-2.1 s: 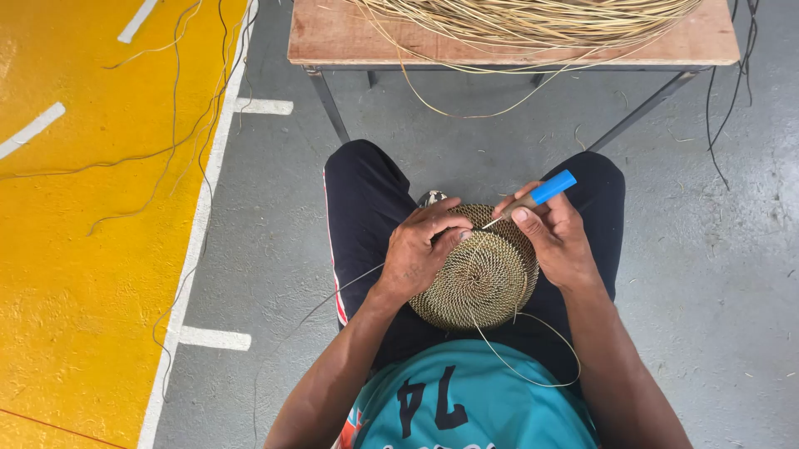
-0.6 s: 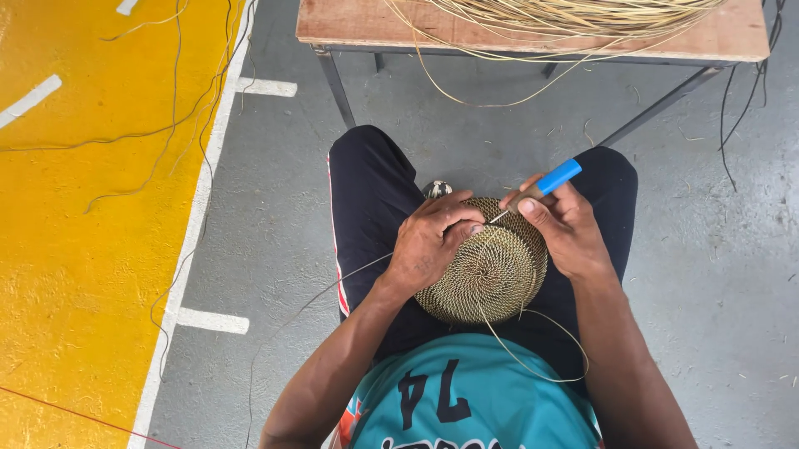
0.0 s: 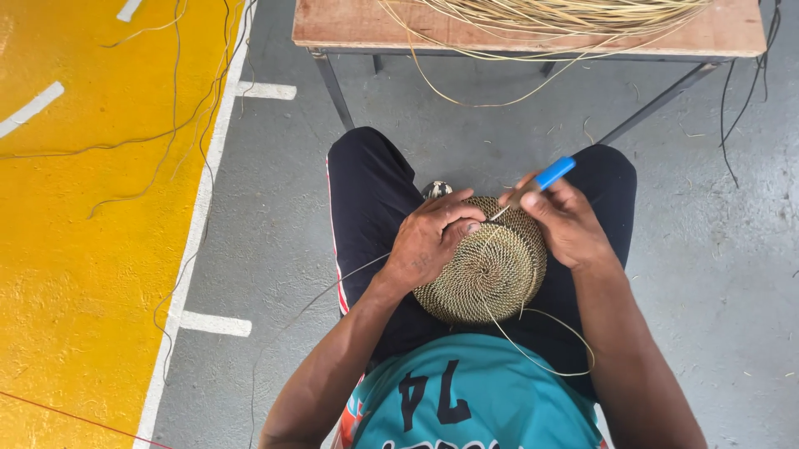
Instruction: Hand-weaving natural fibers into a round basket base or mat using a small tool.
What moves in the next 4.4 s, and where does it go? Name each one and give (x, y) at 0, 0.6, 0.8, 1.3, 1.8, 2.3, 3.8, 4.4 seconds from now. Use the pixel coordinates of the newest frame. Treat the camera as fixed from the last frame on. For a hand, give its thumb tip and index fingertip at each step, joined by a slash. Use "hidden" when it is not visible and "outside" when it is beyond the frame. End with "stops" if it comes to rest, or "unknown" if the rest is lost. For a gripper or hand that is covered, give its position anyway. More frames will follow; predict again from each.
blue-handled awl: (534, 187) (533, 186) (533, 189) (533, 186) (519, 188) (527, 187) (525, 173) (551, 238)
left hand: (474, 225)/(480, 215) (473, 227)/(472, 200) (472, 227)/(467, 221) (473, 229)/(466, 221) (473, 228)/(465, 224) (468, 229)/(466, 224) (468, 228)/(464, 227) (463, 222)/(463, 212)
right hand: (527, 200)/(520, 189) (519, 203)/(513, 189) (527, 199)/(520, 187) (522, 200)/(516, 186) (508, 204)/(500, 194) (515, 203)/(509, 192) (518, 187)/(510, 176) (543, 272)/(555, 251)

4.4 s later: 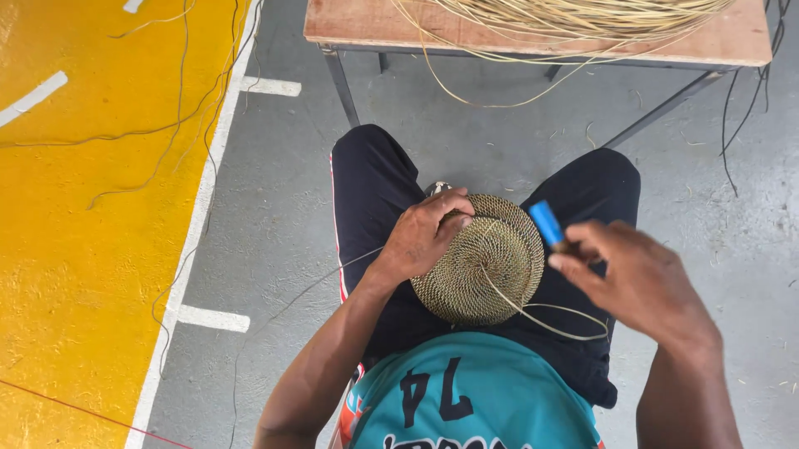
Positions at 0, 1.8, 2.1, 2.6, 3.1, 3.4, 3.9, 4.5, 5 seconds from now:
pale weaving fiber strand: (604, 333) (586, 218) (607, 257) (538, 326) (568, 324) (577, 314) (575, 308) (589, 299) (578, 300)
left hand: (467, 219)/(467, 209) (474, 218)/(467, 216) (477, 212)/(474, 195) (471, 214)/(474, 203) (470, 222)/(469, 212) (470, 222)/(468, 214) stops
right hand: (546, 270)/(558, 250) (781, 231)/(758, 222) (540, 182)/(532, 179) (482, 208)/(481, 194) (520, 215)/(527, 206) (509, 217)/(514, 206) (502, 221)/(507, 210) (499, 219)/(502, 212) (498, 222)/(498, 214)

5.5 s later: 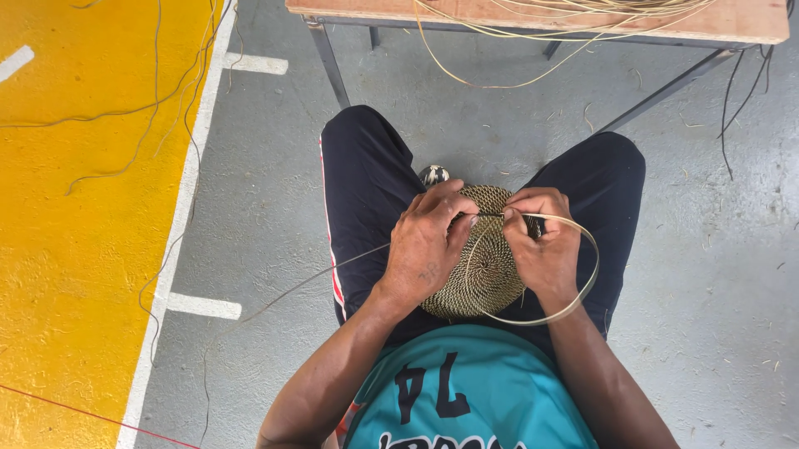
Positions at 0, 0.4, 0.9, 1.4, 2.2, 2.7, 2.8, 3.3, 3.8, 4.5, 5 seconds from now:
pale weaving fiber strand: (589, 287) (580, 291) (577, 299) (590, 291) (605, 273) (598, 292) (601, 301) (558, 347) (582, 311) (579, 302) (565, 314)
right hand: (508, 213)/(513, 209) (502, 212)/(506, 209) (499, 210)/(501, 199) (496, 213)/(497, 202) (493, 214)/(494, 201) (504, 202)/(508, 194) (502, 207)/(507, 197) (492, 233)/(496, 222) (518, 205)/(521, 198) (513, 210)/(516, 204) (513, 212)/(520, 208)

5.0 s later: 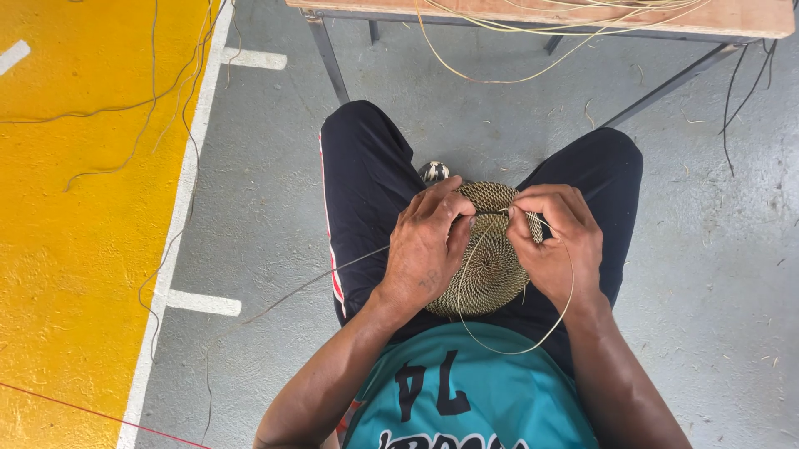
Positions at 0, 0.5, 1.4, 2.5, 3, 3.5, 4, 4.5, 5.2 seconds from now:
pale weaving fiber strand: (564, 312) (579, 298) (556, 309) (545, 320) (541, 319) (551, 314) (593, 283) (590, 289) (573, 300)
right hand: (513, 209)/(519, 204) (516, 208)/(519, 204) (505, 203)/(516, 197) (498, 207)/(512, 205) (494, 204)/(507, 208) (497, 210)/(511, 210) (495, 206)/(503, 199) stops

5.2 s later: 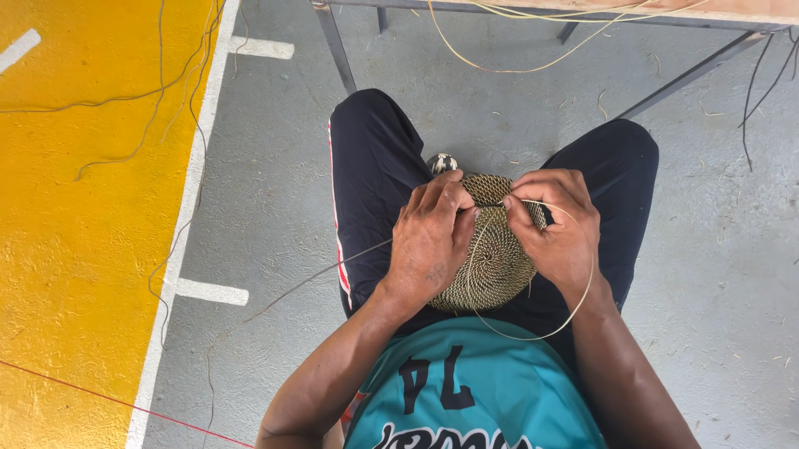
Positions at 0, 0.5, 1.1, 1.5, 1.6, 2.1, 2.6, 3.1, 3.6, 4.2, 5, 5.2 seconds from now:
pale weaving fiber strand: (584, 296) (574, 299) (596, 287) (586, 295) (586, 297) (580, 311) (583, 301) (567, 314) (573, 309) (571, 311) (587, 301) (584, 299)
right hand: (506, 199)/(515, 194) (504, 199)/(516, 198) (503, 202)/(513, 197) (508, 205)/(515, 203) (506, 205)/(513, 201) (502, 206)/(511, 203) (502, 208)/(505, 199) (502, 216)/(503, 205) (505, 211)/(503, 196) (503, 207)/(504, 196) (511, 207)/(516, 202) (513, 206)/(518, 204)

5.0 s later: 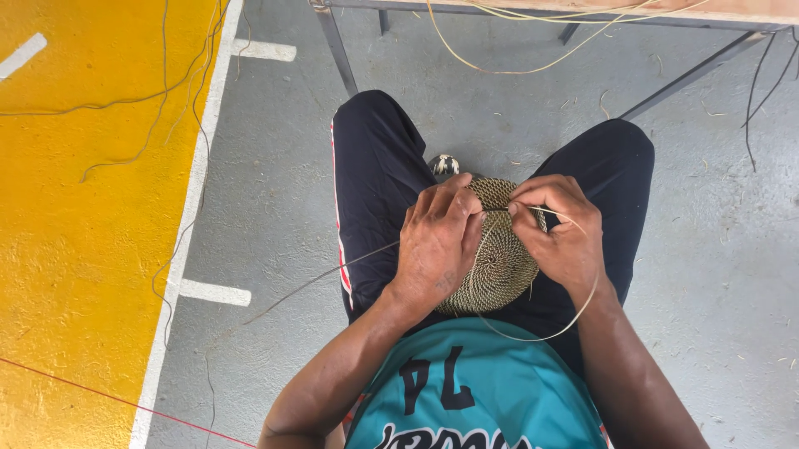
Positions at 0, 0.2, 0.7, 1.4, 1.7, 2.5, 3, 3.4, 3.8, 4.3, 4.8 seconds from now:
pale weaving fiber strand: (587, 302) (584, 299) (576, 322) (583, 305) (596, 292) (594, 304) (546, 329) (495, 262) (471, 138) (483, 138) (497, 199)
small metal cutting tool: hidden hidden hidden hidden hidden hidden hidden hidden hidden outside (588, 159)
left hand: (480, 216)/(471, 201) (481, 219)/(474, 204) (477, 218)/(471, 204) (480, 220)/(472, 207) (478, 220)/(470, 207) (484, 216)/(479, 193) (476, 198)/(479, 190) (522, 208)/(490, 206) (466, 147)/(461, 141) (481, 133)/(482, 156) (507, 185)/(505, 203)
right hand: (510, 207)/(515, 203) (513, 207)/(517, 205) (508, 214)/(511, 203) (509, 213)/(511, 200) (509, 211)/(512, 200) (514, 202)/(513, 187) (503, 212)/(505, 198) (531, 197)/(541, 192) outside outside (582, 166)/(578, 138)

